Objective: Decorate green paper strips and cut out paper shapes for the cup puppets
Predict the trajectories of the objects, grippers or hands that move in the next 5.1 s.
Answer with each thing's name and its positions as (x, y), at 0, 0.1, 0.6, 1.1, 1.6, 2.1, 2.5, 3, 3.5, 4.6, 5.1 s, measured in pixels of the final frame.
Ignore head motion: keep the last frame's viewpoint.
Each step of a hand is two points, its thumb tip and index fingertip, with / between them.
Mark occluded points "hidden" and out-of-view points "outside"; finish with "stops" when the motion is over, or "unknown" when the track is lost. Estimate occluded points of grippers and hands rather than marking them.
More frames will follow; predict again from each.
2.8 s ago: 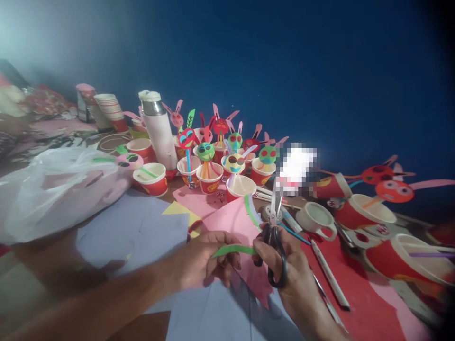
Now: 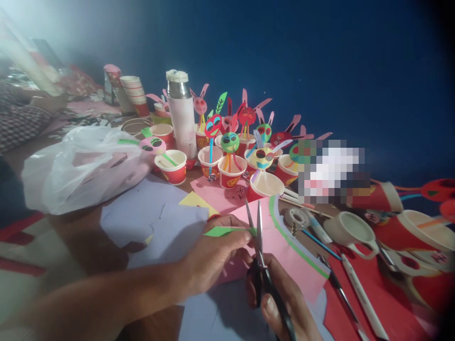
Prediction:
black-handled scissors: (261, 265) (261, 265) (261, 266) (268, 264) (289, 256) (300, 255) (291, 256) (265, 268) (262, 270) (264, 274) (263, 274)
small green paper strip: (229, 230) (229, 230) (229, 230) (228, 228) (241, 258) (257, 248) (252, 244) (231, 210) (234, 215) stops
left hand: (255, 236)/(249, 234) (256, 238)/(250, 235) (256, 235)/(247, 234) (253, 234)/(249, 231) (255, 286)/(253, 282) (272, 264)/(261, 271) (262, 259)/(259, 260) (237, 225)/(237, 231) (239, 231)/(240, 237) (242, 233)/(241, 239) (243, 233)/(240, 237)
right hand: (264, 292)/(248, 270) (264, 293)/(248, 271) (260, 288)/(250, 271) (263, 285)/(257, 264) (265, 277)/(269, 252) (273, 259)/(282, 247) (267, 263)/(274, 250) (268, 290)/(261, 278) (261, 294)/(256, 283) (261, 295)/(253, 279) (255, 294)/(251, 277)

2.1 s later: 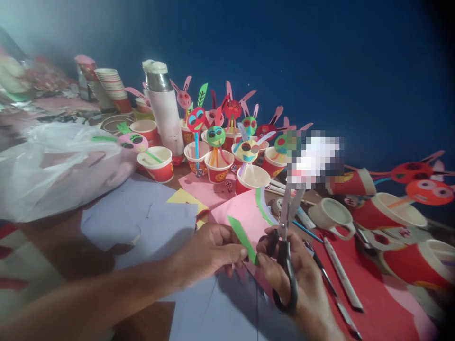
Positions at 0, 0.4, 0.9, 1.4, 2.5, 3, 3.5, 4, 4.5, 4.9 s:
black-handled scissors: (283, 242) (275, 244) (251, 257) (248, 260) stops
small green paper strip: (243, 239) (237, 236) (216, 204) (220, 208) (220, 211) (220, 212) (221, 211) (221, 213) (223, 215) (227, 223)
left hand: (256, 253)/(247, 261) (247, 249)/(245, 250) (222, 218)/(223, 224) (224, 225)/(226, 230) (227, 226)/(227, 232) (228, 226)/(227, 230) (223, 216)/(221, 226) (220, 212)/(219, 221) (223, 215)/(221, 223) (225, 218)/(222, 227)
right hand: (257, 248)/(267, 236) (252, 252)/(260, 239) (251, 277)/(248, 267) (246, 282)/(243, 272) (245, 283)/(241, 269) (240, 283)/(239, 268) (237, 284)/(238, 267) (240, 288)/(242, 270) (241, 286)/(242, 273) (241, 291)/(240, 268)

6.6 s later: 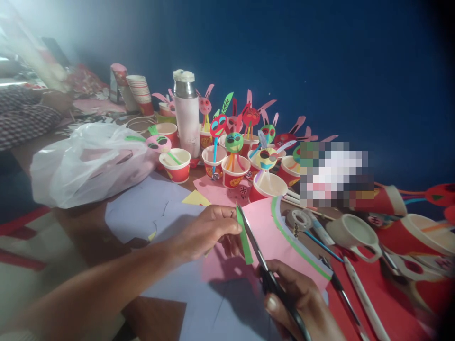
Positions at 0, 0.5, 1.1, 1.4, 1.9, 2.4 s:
small green paper strip: (244, 237) (239, 236) (235, 247) (229, 245) (227, 248) (224, 249)
left hand: (244, 230)/(243, 237) (240, 231)/(243, 238) (239, 237)/(245, 250) (236, 239)/(240, 257) (236, 243)/(234, 262) (234, 243)/(235, 259)
right hand: (261, 291)/(254, 279) (261, 294)/(248, 280) (270, 302)/(259, 287) (274, 308)/(263, 296) (276, 311)/(262, 293) (281, 310)/(263, 296)

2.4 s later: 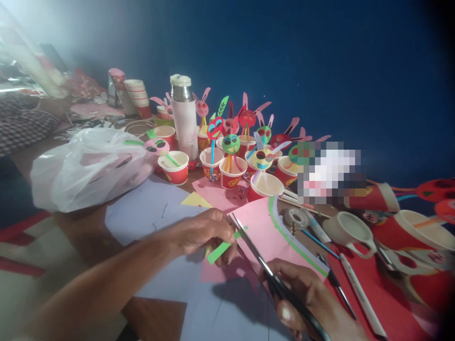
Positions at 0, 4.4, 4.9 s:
left hand: (232, 242)/(232, 257) (153, 273)/(144, 280) unknown

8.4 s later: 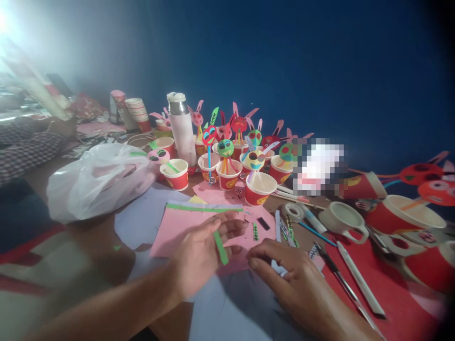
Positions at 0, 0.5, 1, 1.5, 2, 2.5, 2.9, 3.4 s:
small green paper strip: (221, 248) (248, 242) (238, 253) (246, 233) (269, 213) (223, 241) stops
left hand: (223, 218)/(235, 216) (244, 228)/(255, 227) (227, 249)/(224, 261) (225, 228)/(228, 232) (236, 279)/(232, 247) (228, 288)/(232, 262) (219, 285)/(230, 268) (233, 301)/(229, 257)
right hand: (253, 256)/(249, 267) (255, 245)/(261, 262) (253, 254)/(262, 272) (262, 235)/(270, 255) (286, 217)/(293, 238) (239, 244)/(241, 256) (237, 242)/(240, 251) (237, 245)/(241, 251)

